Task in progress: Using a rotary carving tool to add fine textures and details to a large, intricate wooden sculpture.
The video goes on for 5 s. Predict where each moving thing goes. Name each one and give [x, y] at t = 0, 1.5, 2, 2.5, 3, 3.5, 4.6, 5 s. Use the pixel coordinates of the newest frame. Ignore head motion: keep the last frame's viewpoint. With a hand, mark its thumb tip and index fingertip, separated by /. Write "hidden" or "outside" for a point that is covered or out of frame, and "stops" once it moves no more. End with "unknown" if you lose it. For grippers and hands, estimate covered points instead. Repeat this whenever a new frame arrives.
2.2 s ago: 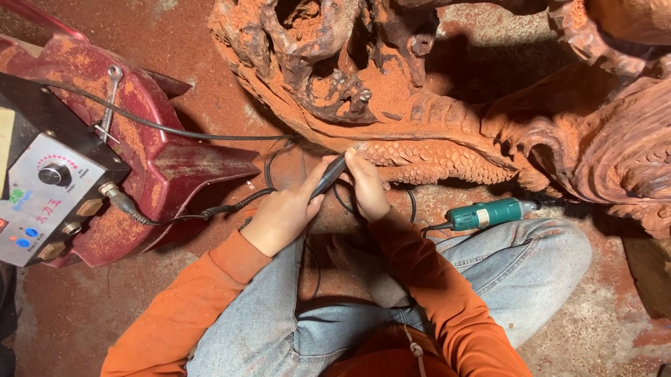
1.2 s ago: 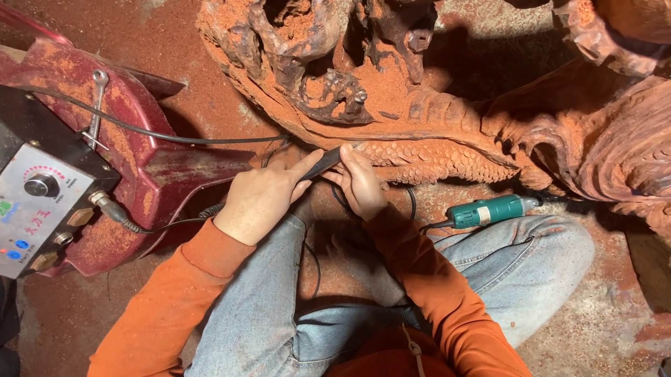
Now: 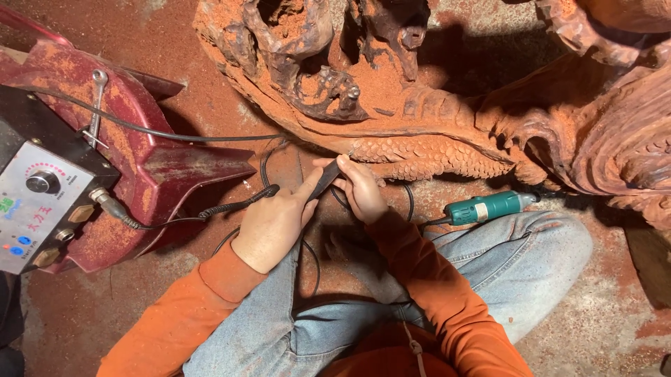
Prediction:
black rotary carving handpiece: [324, 181] [334, 203] [326, 195] [327, 182] [327, 178] [324, 177] [327, 186] [327, 186]
left hand: [312, 204]/[316, 172] [339, 221]/[336, 181] [331, 212]/[322, 205] [328, 201]/[315, 194] [323, 195]/[314, 185] [320, 193]/[310, 182] [328, 202]/[315, 198] [327, 203]/[314, 199]
right hand: [339, 157]/[320, 161] [344, 170]/[331, 174] [337, 169]/[328, 172] [341, 159]/[335, 160] [348, 158]/[338, 160] [342, 158]/[334, 157] [343, 159]/[328, 159] [341, 160]/[327, 162]

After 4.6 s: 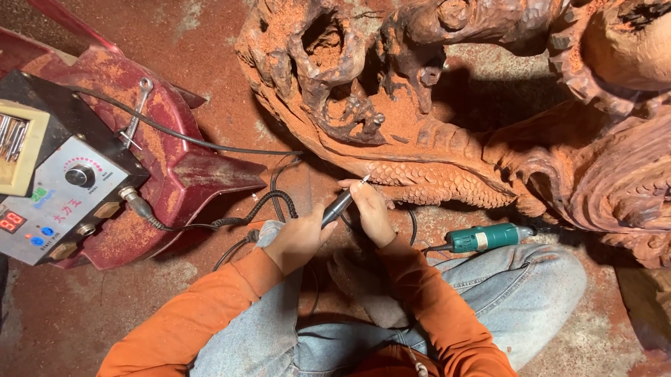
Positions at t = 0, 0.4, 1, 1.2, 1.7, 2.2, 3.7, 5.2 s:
black rotary carving handpiece: [335, 208] [335, 209] [336, 210] [336, 210] [337, 206] [340, 193] [336, 194] [348, 211]
left hand: [335, 224]/[321, 219] [333, 224]/[320, 220] [334, 225]/[320, 222] [334, 226]/[321, 224] [330, 216]/[321, 215] [329, 204]/[318, 194] [326, 206]/[316, 199] [349, 233]/[335, 225]
right hand: [353, 184]/[338, 183] [351, 185]/[337, 186] [351, 188]/[336, 189] [353, 190]/[339, 190] [358, 191]/[344, 189] [362, 181]/[349, 175] [354, 183]/[347, 176] [358, 190]/[350, 198]

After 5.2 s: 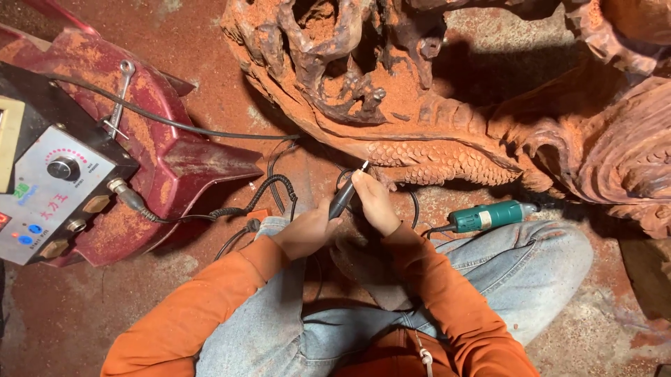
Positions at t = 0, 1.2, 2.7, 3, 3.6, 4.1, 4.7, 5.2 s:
black rotary carving handpiece: [342, 198] [346, 201] [340, 177] [340, 178] [343, 189] [338, 189] [331, 193] [336, 188]
left hand: [344, 220]/[329, 213] [341, 222]/[331, 217] [329, 189]/[318, 172] [328, 189]/[319, 173] [330, 209]/[321, 202] [327, 206]/[319, 199] [326, 209]/[314, 201] [332, 208]/[319, 201]
right hand: [352, 175]/[343, 184] [358, 178]/[355, 194] [363, 167]/[349, 173] [366, 168]/[354, 174] [358, 174]/[352, 187] [350, 169]/[347, 189] [347, 173]/[347, 192] [353, 167]/[339, 171]

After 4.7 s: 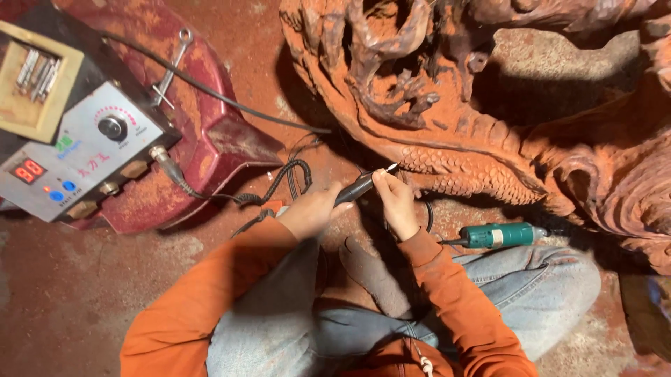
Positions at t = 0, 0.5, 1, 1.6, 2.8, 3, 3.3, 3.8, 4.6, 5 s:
black rotary carving handpiece: [354, 191] [362, 186] [361, 184] [362, 182] [362, 178] [363, 174] [358, 172] [354, 175] [360, 163] [360, 162]
left hand: [348, 206]/[335, 197] [356, 205]/[342, 197] [362, 202]/[344, 197] [355, 202]/[340, 194] [352, 195]/[339, 188] [350, 188]/[338, 184] [347, 186]/[333, 179] [345, 189]/[333, 181] [348, 183]/[335, 173] [350, 181]/[340, 172]
right hand: [374, 173]/[371, 192] [383, 168]/[368, 169] [382, 165]/[365, 165] [381, 165]/[366, 165] [385, 162]/[367, 162] [390, 159]/[370, 160] [386, 160]/[369, 160] [380, 162]/[366, 162] [383, 148]/[367, 152] [383, 144]/[368, 148]

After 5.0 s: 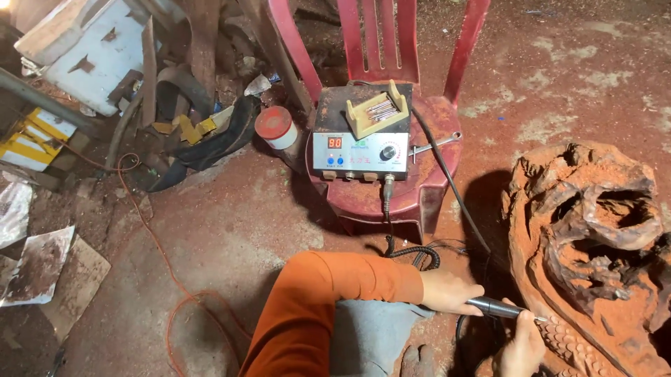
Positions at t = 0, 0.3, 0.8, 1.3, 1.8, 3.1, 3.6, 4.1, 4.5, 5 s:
black rotary carving handpiece: [494, 308] [493, 309] [485, 318] [471, 316] [470, 313] [468, 314] [469, 316] [464, 318] [468, 321] [468, 324]
left hand: [476, 314]/[468, 299] [475, 316]/[464, 302] [473, 326]/[467, 307] [455, 319]/[446, 306] [451, 315]/[446, 301] [449, 317]/[443, 303] [451, 319]/[443, 304] [444, 325]/[437, 311] [446, 328]/[439, 315] [450, 329]/[442, 316]
right hand: [528, 314]/[507, 305] [527, 317]/[506, 307] [514, 318]/[507, 314] [503, 322]/[485, 311] [501, 322]/[488, 310] [499, 322]/[485, 305] [498, 320]/[485, 303] [492, 322]/[486, 305] [494, 326]/[488, 308] [496, 330]/[488, 313]

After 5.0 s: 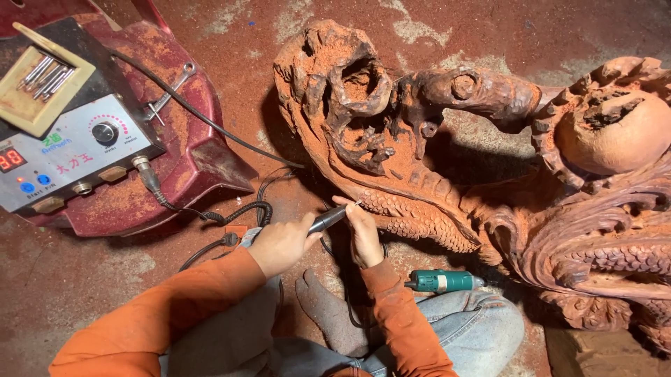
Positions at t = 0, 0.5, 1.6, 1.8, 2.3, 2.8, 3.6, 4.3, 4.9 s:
black rotary carving handpiece: [328, 219] [327, 210] [328, 207] [332, 205] [335, 208] [335, 210] [323, 213] stops
left hand: [316, 235]/[306, 229] [316, 225]/[306, 221] [318, 222]/[306, 215] [323, 220]/[309, 211] [327, 226]/[312, 216] [329, 227]/[313, 220] [315, 226]/[303, 219] stops
right hand: [349, 207]/[338, 198] [352, 196]/[336, 196] [353, 192]/[339, 198] [356, 191]/[342, 197] [354, 193]/[342, 197] [352, 196]/[339, 195] stops

